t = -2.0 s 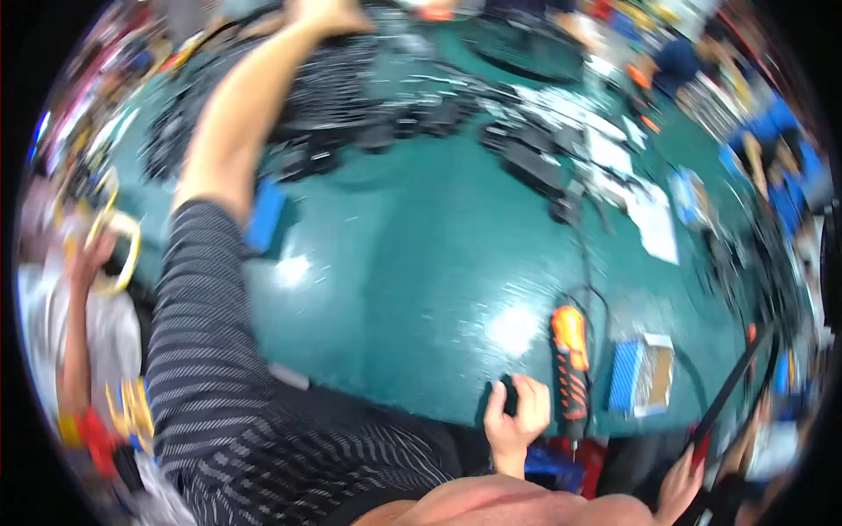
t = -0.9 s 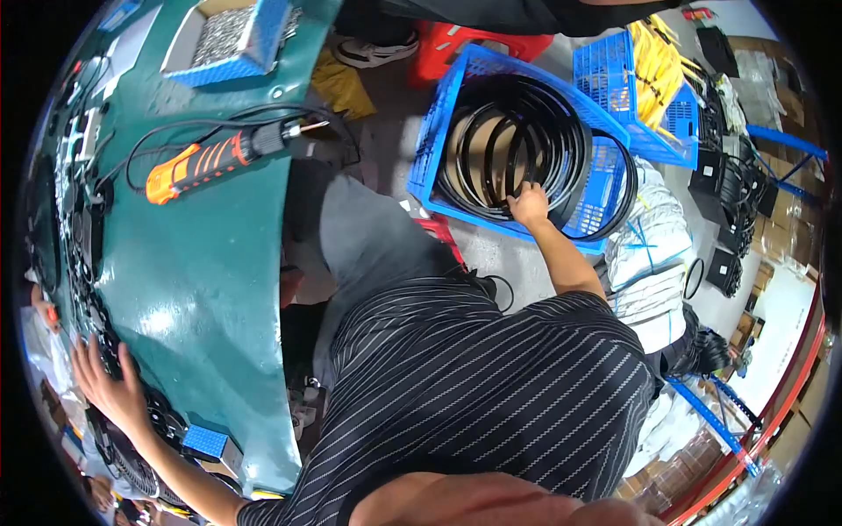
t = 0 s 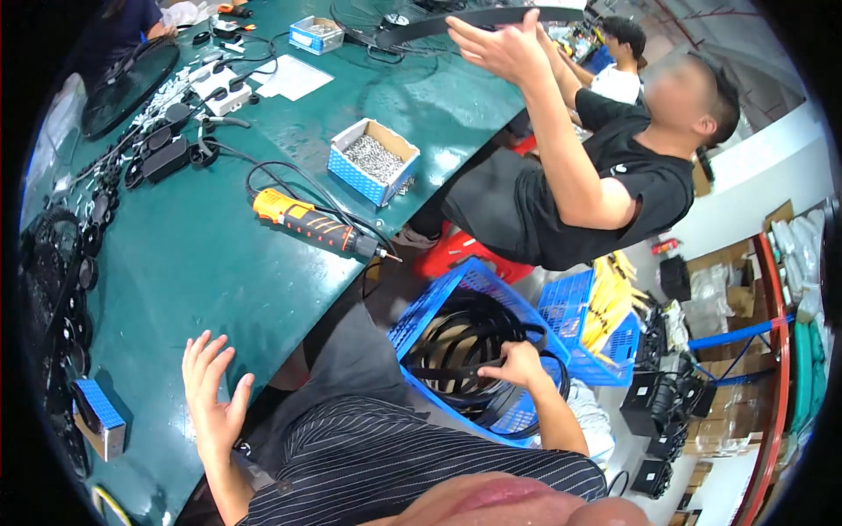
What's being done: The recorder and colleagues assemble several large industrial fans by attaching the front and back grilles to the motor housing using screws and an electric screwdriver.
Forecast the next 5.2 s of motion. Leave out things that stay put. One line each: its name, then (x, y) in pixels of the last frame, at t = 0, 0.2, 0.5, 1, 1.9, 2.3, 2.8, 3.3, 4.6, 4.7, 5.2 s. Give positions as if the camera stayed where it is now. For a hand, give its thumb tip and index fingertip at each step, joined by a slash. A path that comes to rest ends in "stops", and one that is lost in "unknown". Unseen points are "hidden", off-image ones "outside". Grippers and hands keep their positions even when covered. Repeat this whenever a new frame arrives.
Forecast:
black plastic fan rim ring: (463, 372) (481, 358) (515, 297) (278, 265) (197, 339) (223, 297) (168, 285) (161, 285) (179, 317) (180, 319) (203, 317)
left hand: (244, 380)/(228, 354) (266, 387)/(250, 361) (288, 384)/(256, 337) (155, 393)/(184, 357) (129, 466)/(133, 442) (87, 328)/(99, 315) (112, 403)/(127, 422) (196, 408)/(179, 420) (144, 425)/(129, 411) (151, 427)/(133, 413) (247, 468)/(179, 463)
right hand: (483, 374)/(508, 362) (521, 336)/(554, 329) (686, 305)/(657, 322) (468, 232)/(449, 272) (283, 218)/(271, 227) (231, 121)/(231, 131) (260, 388)/(244, 357) (289, 333)/(270, 311) (268, 331)/(253, 311) (278, 329)/(271, 314) (343, 338)/(342, 327)

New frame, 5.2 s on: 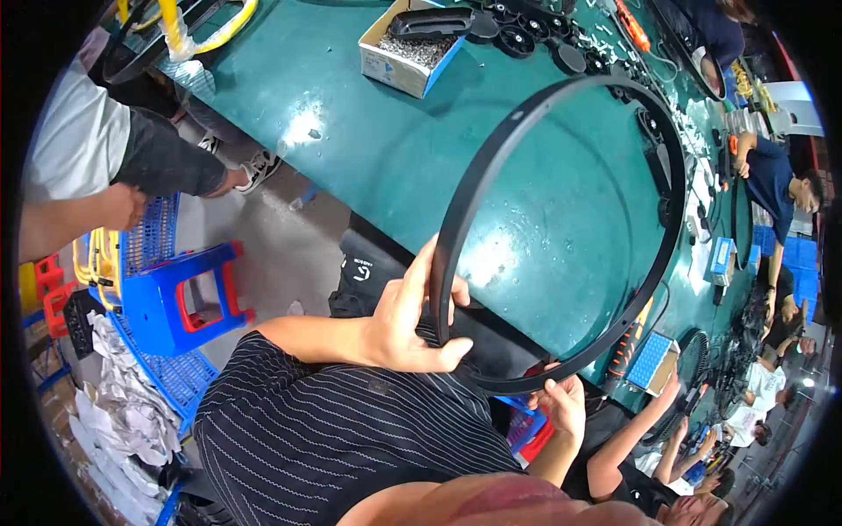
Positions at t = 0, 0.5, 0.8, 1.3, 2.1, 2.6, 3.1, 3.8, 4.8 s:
black plastic fan rim ring: (559, 234) (538, 230) (537, 224) (556, 215) stops
wire fan grille with motor housing: hidden hidden hidden hidden (724, 194) (740, 213) (687, 284) (585, 240) (548, 180)
left hand: (464, 340)/(438, 227) (428, 248)/(451, 185) (422, 232)/(449, 176) (447, 211)/(450, 154) (444, 229)/(429, 163) (455, 221)/(449, 154) (532, 468)/(660, 312) (511, 302)/(567, 175) (444, 200)/(464, 163)
right hand: (551, 380)/(550, 369) (550, 360)/(546, 372) (551, 350)/(543, 359) (657, 330)/(663, 336) (730, 183)/(744, 208) (764, 207)/(777, 228) (731, 326)/(763, 307) (622, 317)/(693, 230) (596, 260)/(641, 187)

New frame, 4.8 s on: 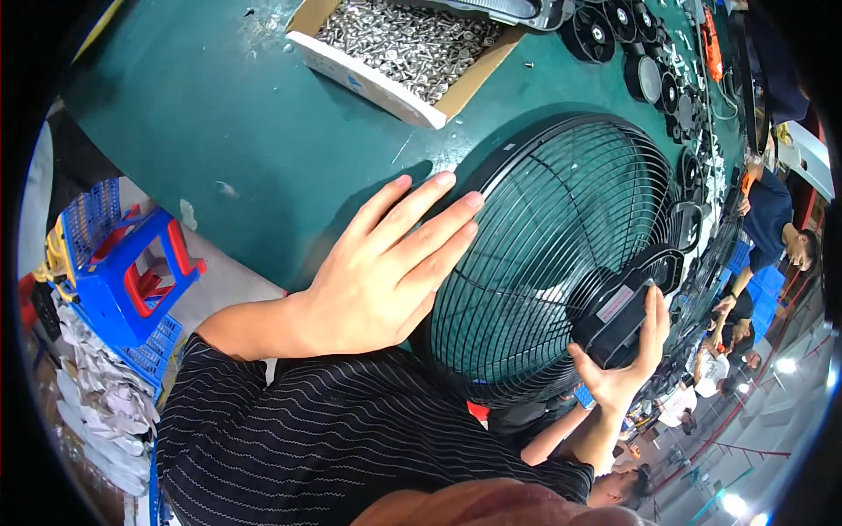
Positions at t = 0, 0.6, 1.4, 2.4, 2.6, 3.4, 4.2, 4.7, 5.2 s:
black plastic fan rim ring: (539, 256) (539, 256) (543, 259) (563, 290) (560, 289) (554, 278) (573, 320) stops
wire fan grille with motor housing: (559, 263) (557, 264) (522, 235) (582, 307) (581, 305) (567, 287) stops
orange and black electric screwdriver: (576, 353) (576, 353) (576, 353) (576, 353) (576, 353) (576, 353) (584, 347) (585, 350) (609, 422)
left hand: (422, 275)/(458, 228) (442, 283)/(480, 237) (449, 250)/(486, 199) (425, 102)/(431, 49) (369, 67)/(381, 27) (455, 117)/(469, 73) outside outside outside
right hand: (576, 342)/(654, 287) (589, 350)/(661, 291) (602, 384)/(608, 360) (519, 391)/(585, 363) (517, 390)/(582, 366) (534, 393)/(589, 375) (580, 350)/(598, 352) (584, 350)/(599, 351) (617, 425)/(626, 412)

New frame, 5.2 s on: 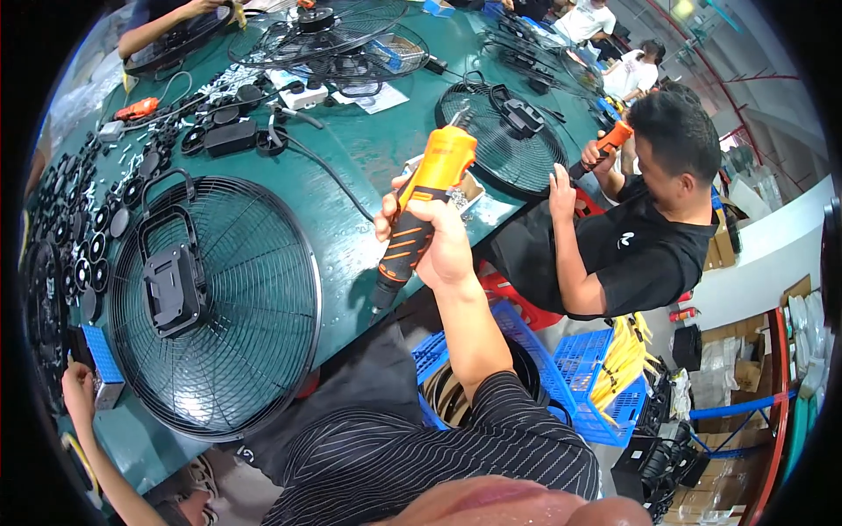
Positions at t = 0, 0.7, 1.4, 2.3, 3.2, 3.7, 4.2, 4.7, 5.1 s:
orange and black electric screwdriver: (421, 210) (408, 273) (407, 286) (345, 201) (315, 217) (306, 214) (284, 225) (298, 223) (281, 227)
left hand: (83, 378)/(80, 372) (235, 362)/(231, 322) (289, 339)/(300, 299) (271, 252)/(287, 262) (278, 266)/(279, 274) (275, 262)/(282, 267) (270, 259)/(279, 265) (278, 259)/(276, 266) (271, 257)/(284, 266)
right hand: (410, 202)/(399, 183) (486, 254)/(442, 187) (485, 266)/(457, 203) (353, 172)/(348, 156) (313, 179)/(304, 182) (303, 182)/(289, 198) (258, 211)/(252, 164) (312, 201)/(267, 196) (305, 222)/(247, 201)

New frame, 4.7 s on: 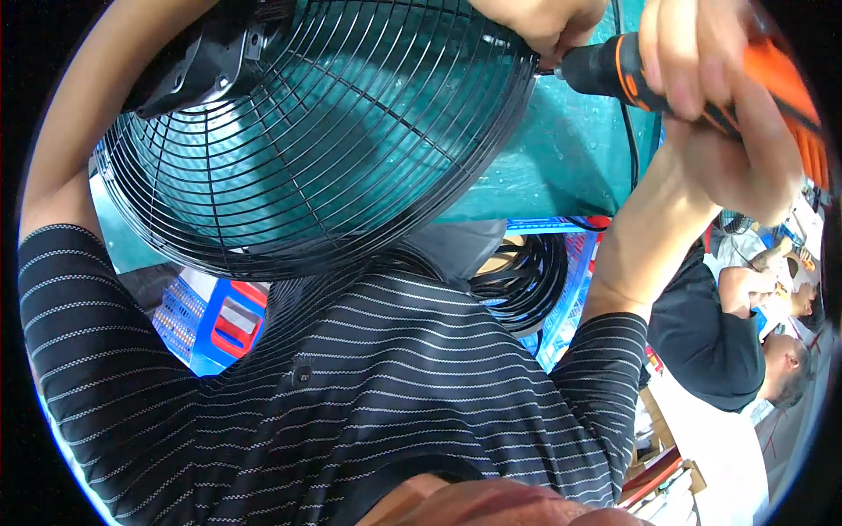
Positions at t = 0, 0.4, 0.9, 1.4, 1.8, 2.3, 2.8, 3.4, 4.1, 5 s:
black plastic fan rim ring: (318, 85) (318, 85) (307, 85) (312, 84) (317, 63) (301, 21) stops
wire fan grille with motor housing: (305, 82) (305, 82) (296, 84) (310, 81) (314, 63) (293, 11) stops
orange and black electric screwdriver: (704, 92) (711, 82) (727, 179) (643, 185) (630, 175) (629, 185) (626, 190) (635, 177) (632, 169) (634, 177)
left hand: (540, 43)/(511, 43) (527, 27)/(528, 55) (523, 49)/outside (304, 261)/(189, 215) (284, 237)/(186, 176) (267, 239)/(165, 166) unknown

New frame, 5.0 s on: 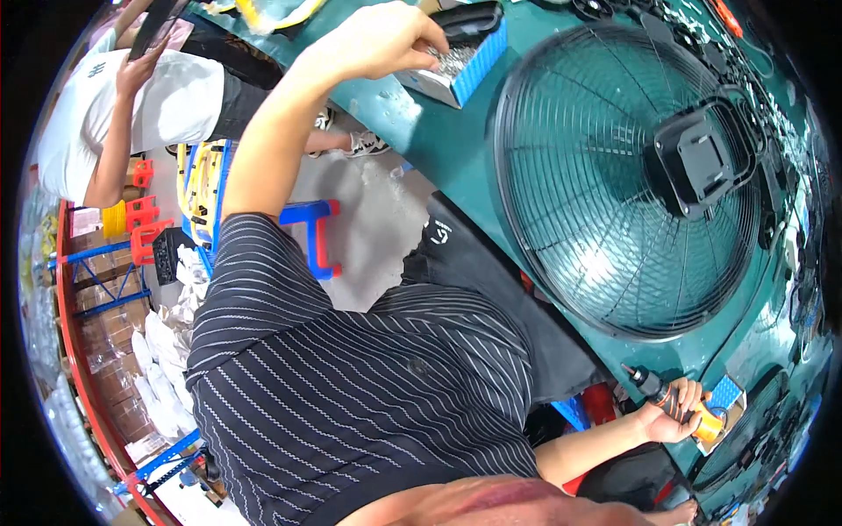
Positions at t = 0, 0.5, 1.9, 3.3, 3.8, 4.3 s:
orange and black electric screwdriver: (678, 405) (674, 403) (631, 478) (648, 435) (663, 412) (669, 398)
left hand: (433, 57)/(428, 45) (440, 60)/(439, 52) (594, 359)/(590, 375) (597, 341)/(613, 349) (595, 341)/(613, 350) (591, 347)/(610, 353)
right hand: (700, 416)/(708, 395) (701, 419)/(708, 398) outside/(685, 512) (643, 488)/(700, 452) (674, 433)/(722, 401) (675, 409)/(725, 376)

